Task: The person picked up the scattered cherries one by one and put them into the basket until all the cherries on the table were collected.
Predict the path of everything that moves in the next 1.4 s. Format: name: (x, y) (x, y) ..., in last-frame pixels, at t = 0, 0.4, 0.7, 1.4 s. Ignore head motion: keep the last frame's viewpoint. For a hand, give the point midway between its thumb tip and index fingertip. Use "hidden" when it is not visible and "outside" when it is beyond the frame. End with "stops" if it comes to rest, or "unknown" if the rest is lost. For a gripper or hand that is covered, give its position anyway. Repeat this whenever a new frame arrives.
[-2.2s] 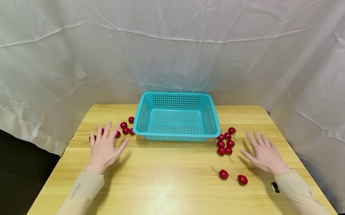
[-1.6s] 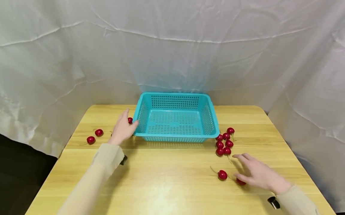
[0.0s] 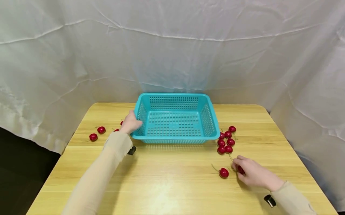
red cherry: (241, 170) (232, 152) (215, 128) (189, 108)
right hand: (237, 172) (227, 155) (211, 132) (185, 110)

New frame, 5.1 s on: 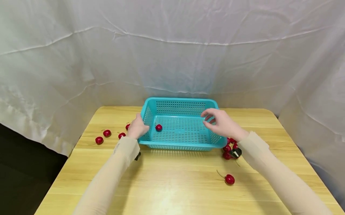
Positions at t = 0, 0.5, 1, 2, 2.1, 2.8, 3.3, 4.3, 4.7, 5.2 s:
red cherry: (230, 180) (230, 180) (230, 180) (229, 179) (229, 179) (228, 170) (226, 166) (223, 148) (213, 133) (202, 110)
right hand: (203, 121) (216, 137) (222, 163) (227, 184) (228, 183) (230, 174) (226, 171) (217, 151) (207, 137) (196, 112)

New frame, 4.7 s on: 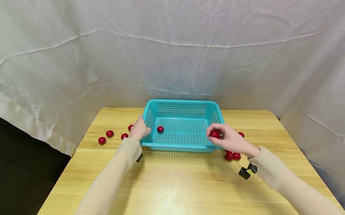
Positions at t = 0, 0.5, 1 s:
red cherry: (215, 135) (204, 112) (196, 99)
right hand: (209, 138) (198, 114) (190, 100)

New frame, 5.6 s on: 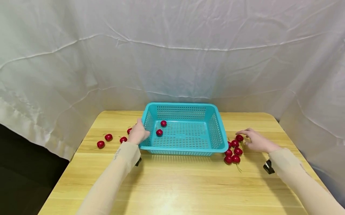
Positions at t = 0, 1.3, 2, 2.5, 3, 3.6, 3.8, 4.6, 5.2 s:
red cherry: (239, 139) (243, 140) (246, 143) (248, 142) (248, 139) (247, 132) (245, 129) (226, 117) (203, 113)
right hand: (241, 139) (243, 144) (246, 146) (248, 148) (248, 145) (246, 137) (244, 133) (223, 120) (200, 117)

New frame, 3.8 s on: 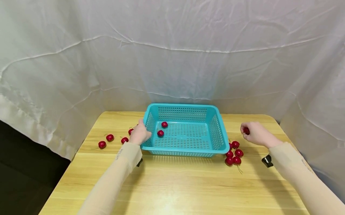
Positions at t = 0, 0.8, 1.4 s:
red cherry: (246, 131) (227, 119) (204, 115)
right hand: (245, 135) (224, 122) (201, 118)

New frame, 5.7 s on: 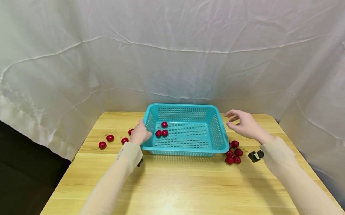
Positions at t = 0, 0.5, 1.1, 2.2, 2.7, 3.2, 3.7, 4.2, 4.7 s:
red cherry: (239, 153) (239, 153) (239, 153) (239, 153) (239, 153) (240, 154) (242, 155) (244, 156) (245, 156)
right hand: (227, 121) (239, 133) (244, 145) (240, 155) (239, 157) (238, 158) (240, 159) (243, 160) (245, 160)

